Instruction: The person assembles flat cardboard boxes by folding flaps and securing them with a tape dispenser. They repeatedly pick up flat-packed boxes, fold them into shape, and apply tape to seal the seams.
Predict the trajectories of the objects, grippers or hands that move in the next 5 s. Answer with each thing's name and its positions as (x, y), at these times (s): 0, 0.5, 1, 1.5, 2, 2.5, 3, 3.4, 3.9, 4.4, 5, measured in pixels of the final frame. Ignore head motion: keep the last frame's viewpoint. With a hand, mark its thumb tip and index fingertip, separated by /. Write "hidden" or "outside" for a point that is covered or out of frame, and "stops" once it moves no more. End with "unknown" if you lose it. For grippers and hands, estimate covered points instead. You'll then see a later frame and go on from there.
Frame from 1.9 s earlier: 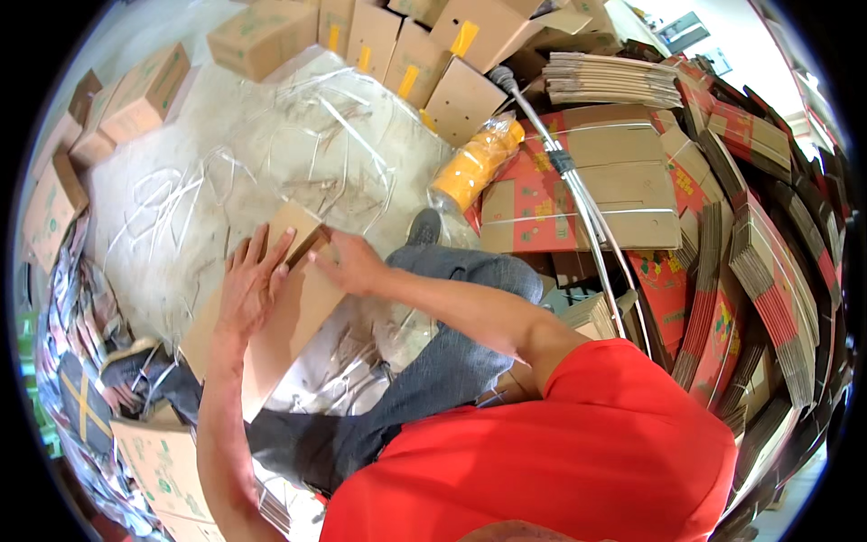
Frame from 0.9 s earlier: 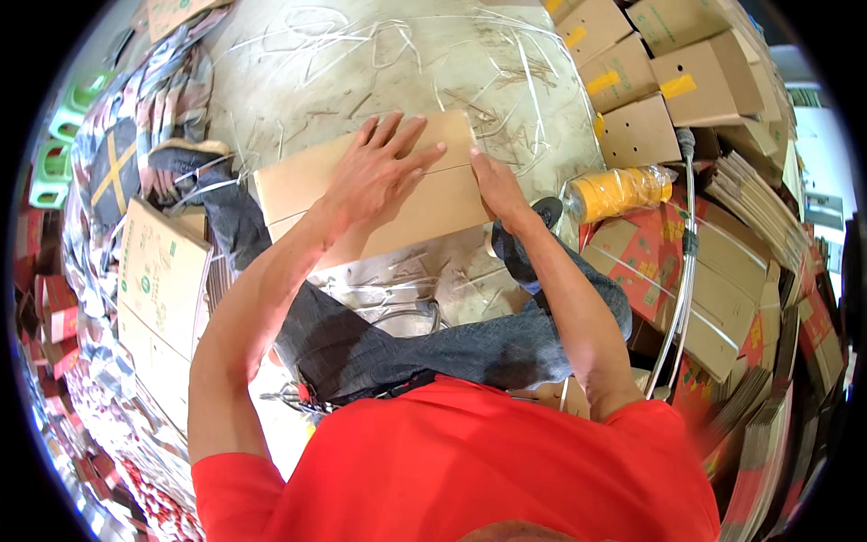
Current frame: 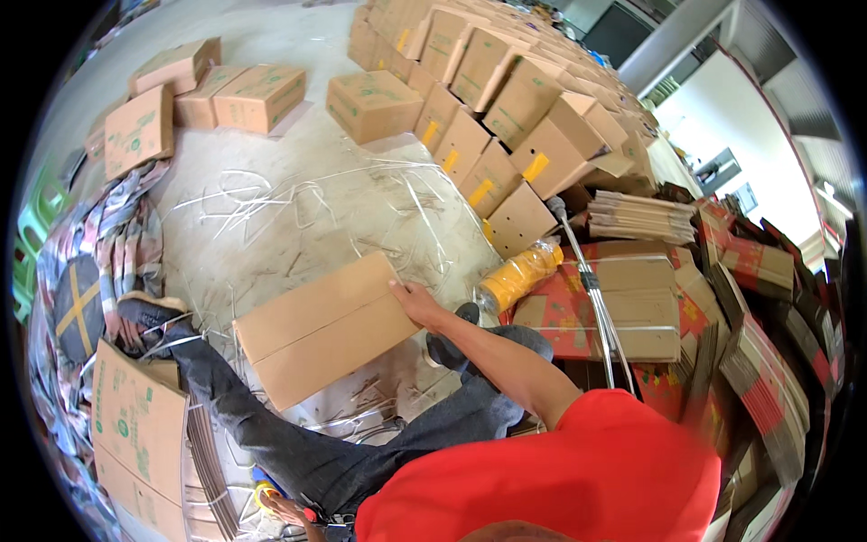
brown cardboard box with green print: (328, 329) (313, 343) (314, 354) (319, 345) (318, 345) (318, 345) (318, 345) (318, 345) (335, 333) (372, 297) (315, 356)
blue and orange tape dispenser: (267, 491) (256, 498) (282, 405) (351, 316) (359, 314) (368, 315) (379, 309) (388, 305) (395, 297) (389, 294) (375, 311)
left hand: (270, 491)/(260, 490) (262, 503)/(255, 506) (300, 422)/(266, 407) (351, 338)/(337, 306) (361, 338)/(343, 307) (362, 338)/(368, 285) (366, 333)/(386, 293) (377, 325)/(396, 289) (384, 312)/(402, 282) (379, 310)/(396, 279) (369, 319)/(375, 303)
right hand: (392, 283)/(389, 293) (374, 296)/(373, 311) (378, 316)/(374, 324) (390, 300)/(393, 297) (389, 293)/(380, 324) (390, 297)/(385, 313) (440, 275)/(446, 290) (430, 287)/(434, 300) (388, 306)/(384, 318) (393, 254)/(377, 248) (368, 310)/(374, 308)

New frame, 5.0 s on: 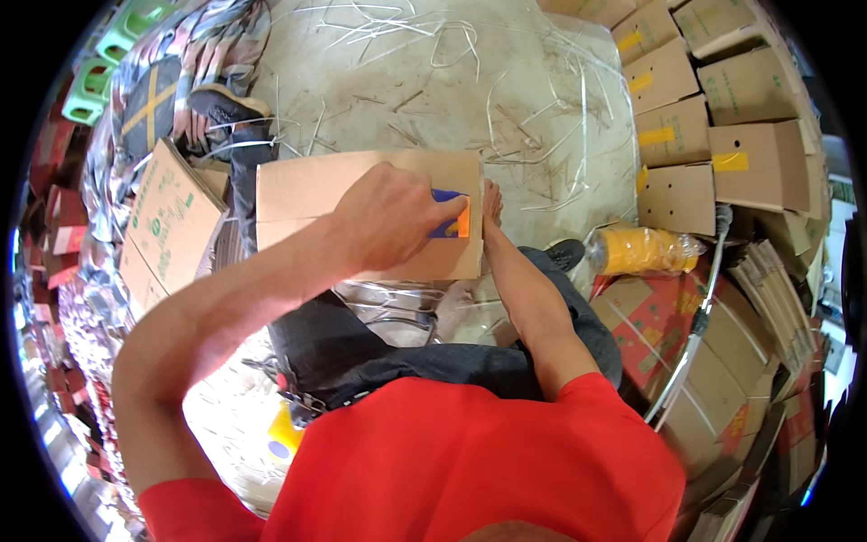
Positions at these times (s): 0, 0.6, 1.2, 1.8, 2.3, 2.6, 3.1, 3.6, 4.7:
brown cardboard box with green print: (370, 217) (329, 261) (295, 271) (276, 294) (334, 270) (401, 221) (391, 215) (374, 223) (390, 220)
blue and orange tape dispenser: (444, 215) (410, 247) (227, 258) (218, 280) (250, 279) (299, 230) (315, 214) (314, 226) (319, 206)
left hand: (430, 222)/(451, 205) (390, 249)/(407, 229) (212, 275)/(233, 244) (207, 292)/(221, 266) (254, 290)/(251, 271) (301, 246)/(301, 221) (312, 233)/(308, 210) (315, 237)/(319, 220) (318, 205)/(302, 195)
right hand: (464, 187)/(474, 185) (457, 210)/(449, 226) (446, 217)/(436, 225) (430, 219)/(424, 227) (496, 204)/(484, 209) (553, 195)/(541, 201) (538, 191)/(528, 197) (528, 191)/(517, 198) (542, 198)/(531, 204)

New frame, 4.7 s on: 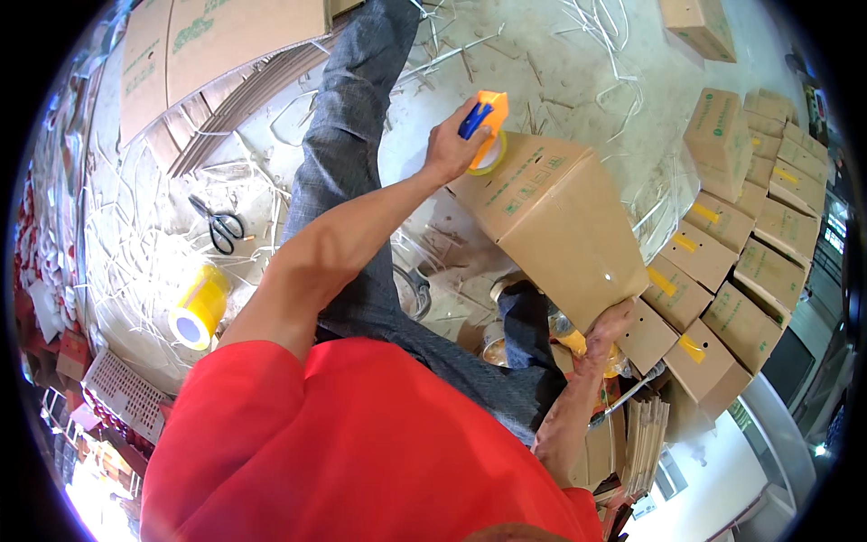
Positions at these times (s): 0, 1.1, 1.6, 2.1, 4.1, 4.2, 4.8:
brown cardboard box with green print: (553, 224) (551, 239) (548, 234) (554, 244) hidden hidden hidden
blue and orange tape dispenser: (485, 129) (382, 82) (279, 170) (273, 181) (269, 198) stops
brown cardboard box with green print: (217, 41) (217, 41) (217, 41) (217, 41) (217, 41) (217, 41) (201, 25)
left hand: (490, 130)/(474, 98) (333, 148)/(312, 95) (258, 220)/(240, 197) (279, 188)/(268, 160) (256, 94)/(223, 41) (251, 96)/(222, 43) (277, 51)/(300, 17)
right hand: (630, 297)/(614, 288) (631, 315)/(615, 303) (626, 319)/(619, 306) (623, 331)/(610, 320) (599, 312)/(606, 297) (592, 309)/(600, 293) (573, 287)/(581, 271)

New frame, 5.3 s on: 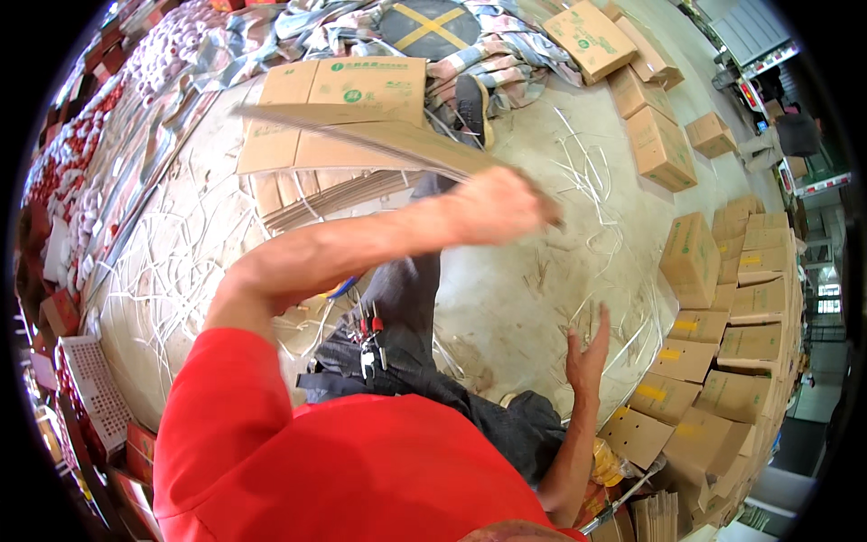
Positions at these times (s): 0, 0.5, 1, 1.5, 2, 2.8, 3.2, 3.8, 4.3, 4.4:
brown cardboard box with green print: (393, 146) (590, 293) (601, 341) (586, 347) (584, 351) (585, 289) (583, 291) (583, 292) (576, 290) (574, 292)
left hand: (513, 222)/(538, 213) (582, 271)/(589, 266) (562, 295)/(566, 282) (548, 305)/(536, 301) (545, 297)/(535, 282) (545, 229)/(551, 210) (550, 259)/(560, 237) (551, 321)/(545, 292) (561, 288)/(565, 265) (570, 278)/(571, 260)
right hand: (576, 331)/(599, 312) (646, 367)/(650, 364) (656, 392)/(649, 398) (646, 404)/(642, 402) (630, 403)/(623, 403) (600, 344)/(611, 343) (584, 327)/(609, 322) (598, 327)/(605, 314) (603, 348)/(608, 345) (594, 348)/(597, 344)

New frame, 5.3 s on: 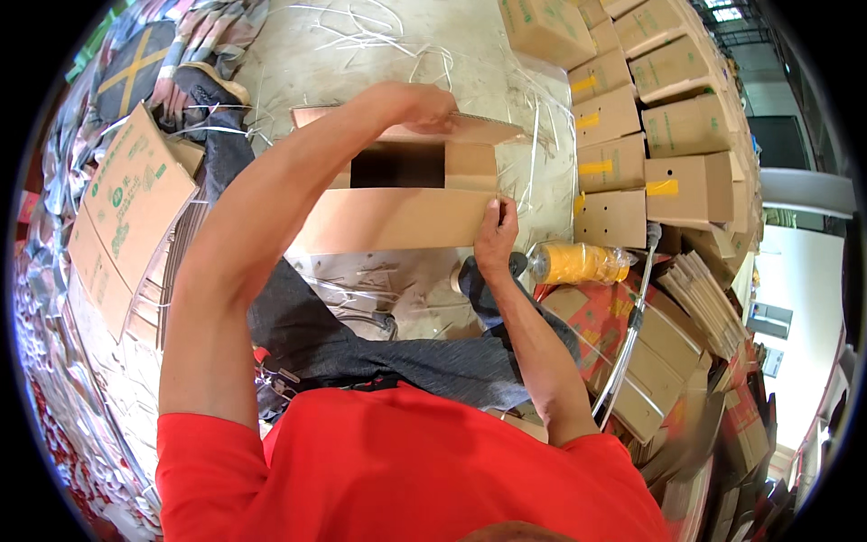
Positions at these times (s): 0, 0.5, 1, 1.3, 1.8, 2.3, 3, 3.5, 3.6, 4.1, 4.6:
blue and orange tape dispenser: (225, 342) (225, 342) (225, 342) (225, 342) (225, 342) (227, 337) (211, 312) (411, 182) (458, 172) (499, 173) (505, 178)
brown cardboard box with green print: (400, 183) (390, 192) (393, 195) (395, 197) (392, 196) (402, 215) (406, 184) (366, 189) stops
left hand: (446, 130)/(456, 115) (434, 179)/(455, 156) (438, 192)/(456, 163) (435, 194)/(452, 160) (324, 224)/(318, 189) (251, 346)/(227, 337) (227, 324)/(209, 324) (397, 208)/(375, 162) (441, 203)/(428, 155) (473, 195)/(476, 153) (476, 201)/(480, 157)
right hand: (497, 200)/(492, 199) (504, 197)/(497, 196) (556, 217)/(555, 219) (494, 187)/(491, 186) (486, 190)/(477, 187) (482, 235)/(471, 228) (496, 205)/(482, 200) (473, 186)/(460, 184) (481, 187)/(467, 181) (498, 183)/(495, 174) (535, 180)/(501, 195)

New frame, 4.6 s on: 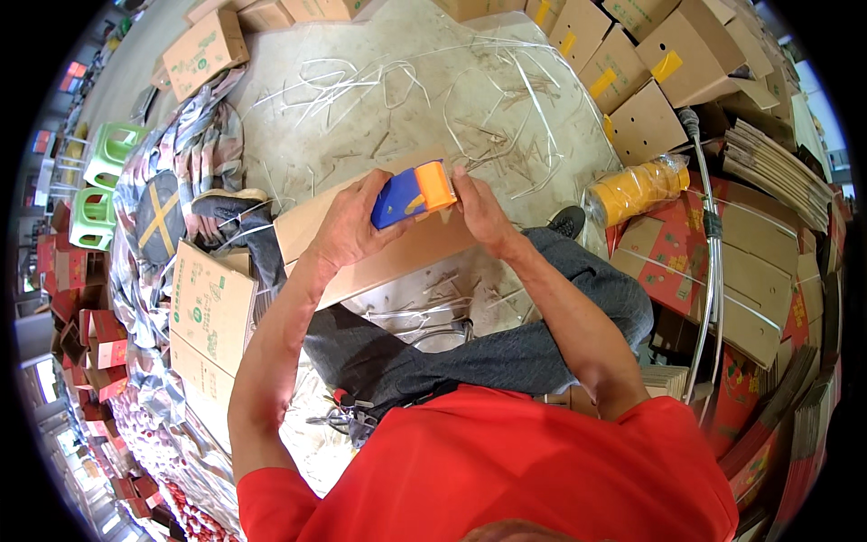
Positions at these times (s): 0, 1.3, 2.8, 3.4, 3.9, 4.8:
blue and orange tape dispenser: (413, 194) (422, 188) (453, 151) (400, 169) (384, 222) (239, 325)
brown cardboard box with green print: (375, 228) (375, 228) (375, 228) (378, 242) (356, 242) (341, 272)
left hand: (411, 224)/(393, 185) (397, 224)/(424, 175) (423, 190)/(449, 154) (400, 196)/(412, 175) (402, 230)/(401, 212) (250, 323)/(261, 290)
right hand: (457, 170)/(441, 200) (531, 154)/(533, 170) (464, 125)/(450, 118) (434, 183)/(443, 182) (433, 188)/(430, 208) (424, 211)/(423, 223)

